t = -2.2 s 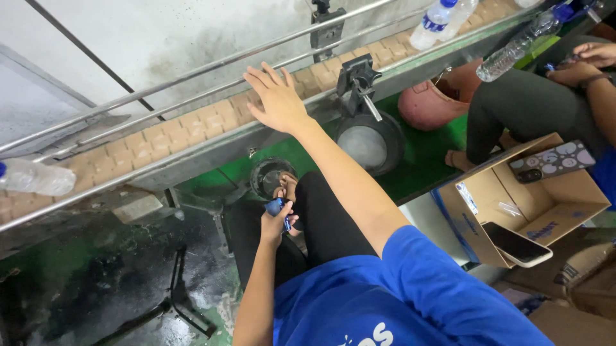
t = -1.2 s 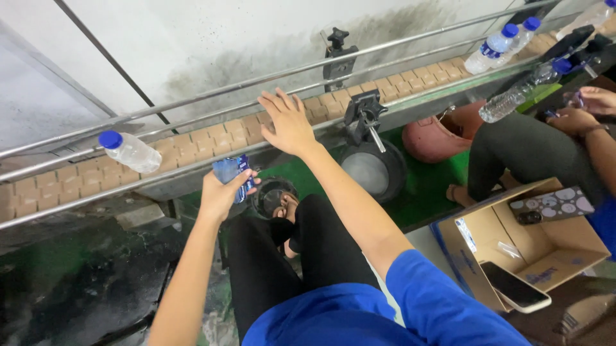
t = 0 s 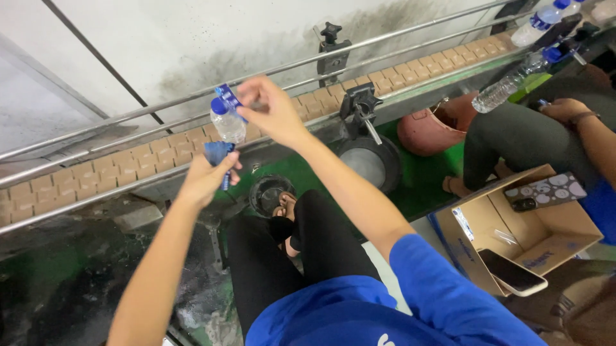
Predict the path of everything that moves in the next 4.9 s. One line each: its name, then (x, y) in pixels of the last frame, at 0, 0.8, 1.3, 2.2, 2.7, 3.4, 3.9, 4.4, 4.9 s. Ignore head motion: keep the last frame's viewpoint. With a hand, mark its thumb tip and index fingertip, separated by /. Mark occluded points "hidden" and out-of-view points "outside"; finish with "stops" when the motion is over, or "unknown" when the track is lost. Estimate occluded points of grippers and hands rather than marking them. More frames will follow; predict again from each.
stack of blue label sleeves: (220, 159) (186, 131) (186, 133) (186, 131) (205, 127) (239, 126) (240, 127) (250, 155) (265, 203)
blue label sleeve: (229, 99) (282, 78) (313, 86) (400, 77) (400, 77) (400, 77) (400, 77) hidden hidden
left hand: (233, 150)/(234, 163) (198, 116)/(202, 128) (197, 115)/(202, 130) (198, 114)/(201, 127) (170, 105)/(211, 110) (200, 98)/(251, 102) (201, 99)/(253, 103) (198, 142)/(255, 134) (223, 193)/(272, 189)
right hand: (236, 113)/(238, 92) (286, 80)/(289, 78) (316, 86)/(319, 68) (273, 108)/(271, 97) (238, 106)/(239, 102) (236, 111)/(229, 96) (233, 114)/(224, 104) (237, 143)/(234, 143) (265, 172)/(256, 173)

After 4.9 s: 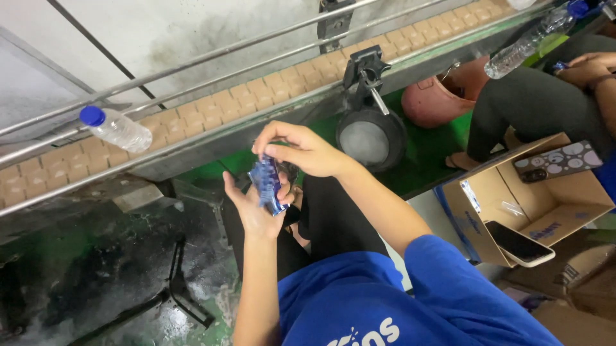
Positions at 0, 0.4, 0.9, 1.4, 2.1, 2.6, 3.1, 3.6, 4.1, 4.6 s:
stack of blue label sleeves: (267, 183) (270, 186) (268, 180) (274, 191) (272, 192) (270, 187) (250, 173) (216, 96) (225, 87) (227, 87)
left hand: (222, 174)/(274, 168) (242, 163)/(274, 161) (248, 161)/(275, 159) (218, 167)/(278, 160) (232, 165)/(280, 162) (248, 162)/(284, 181) (249, 154)/(252, 156) (226, 86)/(221, 82) (245, 78)/(240, 83) (248, 81)/(242, 92)
right hand: (265, 150)/(255, 152) (268, 167)/(264, 164) (269, 176)/(254, 145) (287, 227)/(239, 157) (280, 219)/(237, 159) (282, 234)/(250, 152) (243, 96)/(243, 70) (256, 70)/(253, 69) (245, 86)/(247, 77) (244, 92)/(245, 86)

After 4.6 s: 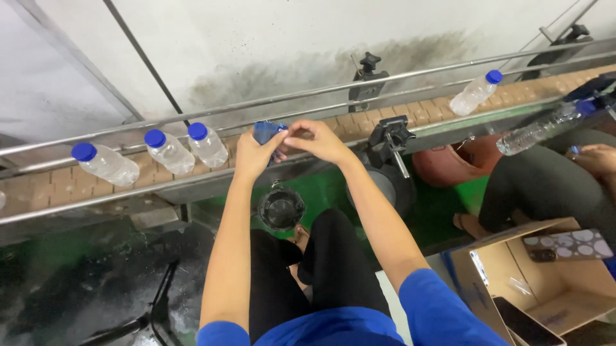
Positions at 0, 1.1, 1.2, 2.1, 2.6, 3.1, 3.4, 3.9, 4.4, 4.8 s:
stack of blue label sleeves: (269, 135) (264, 175) (246, 172) (249, 171) (245, 168) (242, 169) (243, 170) (245, 171) (240, 172) (268, 177)
blue label sleeve: hidden (438, 301) hidden (228, 178) (321, 161) outside stops
left hand: (290, 133)/(281, 141) (282, 166)/(278, 176) (264, 162)/(256, 167) (256, 170)/(244, 164) (252, 167)/(241, 163) (251, 168)/(241, 165) (251, 167)/(240, 165) (254, 168)/(243, 166) (257, 166)/(253, 172) (280, 167)/(277, 164)
right hand: (284, 141)/(285, 135) (308, 135)/(311, 130) (284, 135)/(286, 127) (273, 136)/(269, 112) (310, 140)/(304, 110) (301, 153)/(304, 139) (302, 158)/(305, 157) stops

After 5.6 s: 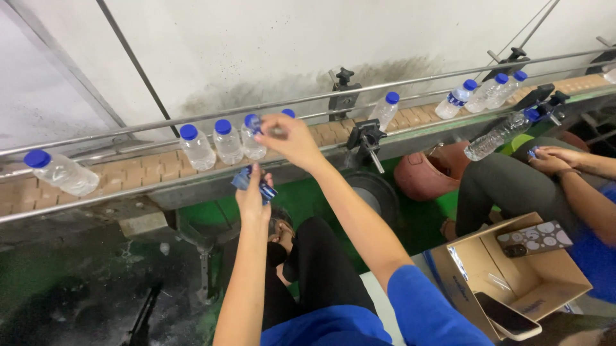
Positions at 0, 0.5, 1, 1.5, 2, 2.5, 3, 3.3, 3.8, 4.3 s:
stack of blue label sleeves: (252, 183) (238, 176) (237, 176) (239, 172) (236, 173) (236, 167) (247, 185) (252, 224) (264, 249) (268, 247)
blue label sleeve: (254, 125) (252, 116) (291, 125) (487, 103) stops
left hand: (258, 163)/(258, 169) (246, 160)/(244, 165) (246, 159)/(244, 164) (245, 159)/(242, 164) (248, 158)/(244, 162) (251, 164)/(244, 167) (258, 182)/(242, 167) (264, 215)/(258, 215) (273, 240)/(271, 237) (277, 242)/(275, 242)
right hand: (256, 138)/(261, 131) (261, 139)/(253, 117) (299, 140)/(283, 117) (283, 131)/(285, 128) (269, 162)/(271, 157) (265, 163)/(268, 157) (270, 167)/(271, 161) (280, 192)/(277, 184) (282, 234)/(280, 232) (284, 234)/(284, 234)

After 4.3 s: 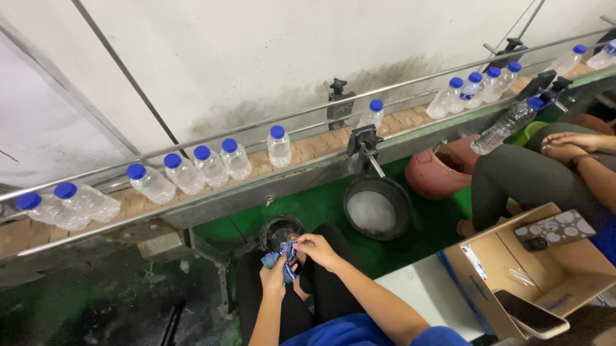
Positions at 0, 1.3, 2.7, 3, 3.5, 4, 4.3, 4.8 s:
stack of blue label sleeves: (279, 259) (282, 261) (292, 268) (289, 266) (290, 265) (291, 264) (286, 262) (285, 264)
blue label sleeve: hidden (310, 135) (475, 85) stops
blue label sleeve: hidden hidden (293, 149) (292, 130) (326, 129) (520, 78) stops
left hand: (287, 252)/(285, 253) (291, 251)/(293, 251) (301, 256)/(298, 256) (300, 255)/(298, 255) (301, 253)/(299, 253) (300, 258)/(294, 254) (293, 252)/(291, 252) (296, 251)/(295, 253)
right hand: (293, 244)/(293, 244) (314, 149)/(306, 123) (302, 160)/(303, 158) (296, 136)/(294, 124) (328, 142)/(322, 124) (302, 235)/(299, 231) (295, 254)/(294, 244) (288, 198)/(287, 198)

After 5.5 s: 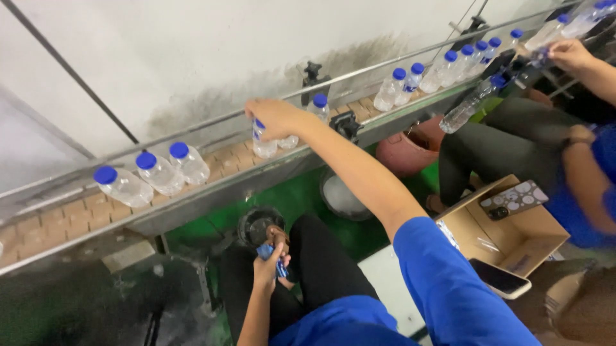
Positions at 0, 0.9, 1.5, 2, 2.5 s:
blue label sleeve: (260, 131) (387, 105) stops
blue label sleeve: hidden hidden (281, 250) (290, 238) (236, 165)
right hand: (264, 136)/(251, 122) (281, 235)/(274, 233) (284, 237)/(285, 238) (291, 226)/(289, 226) (233, 165)/(235, 164)

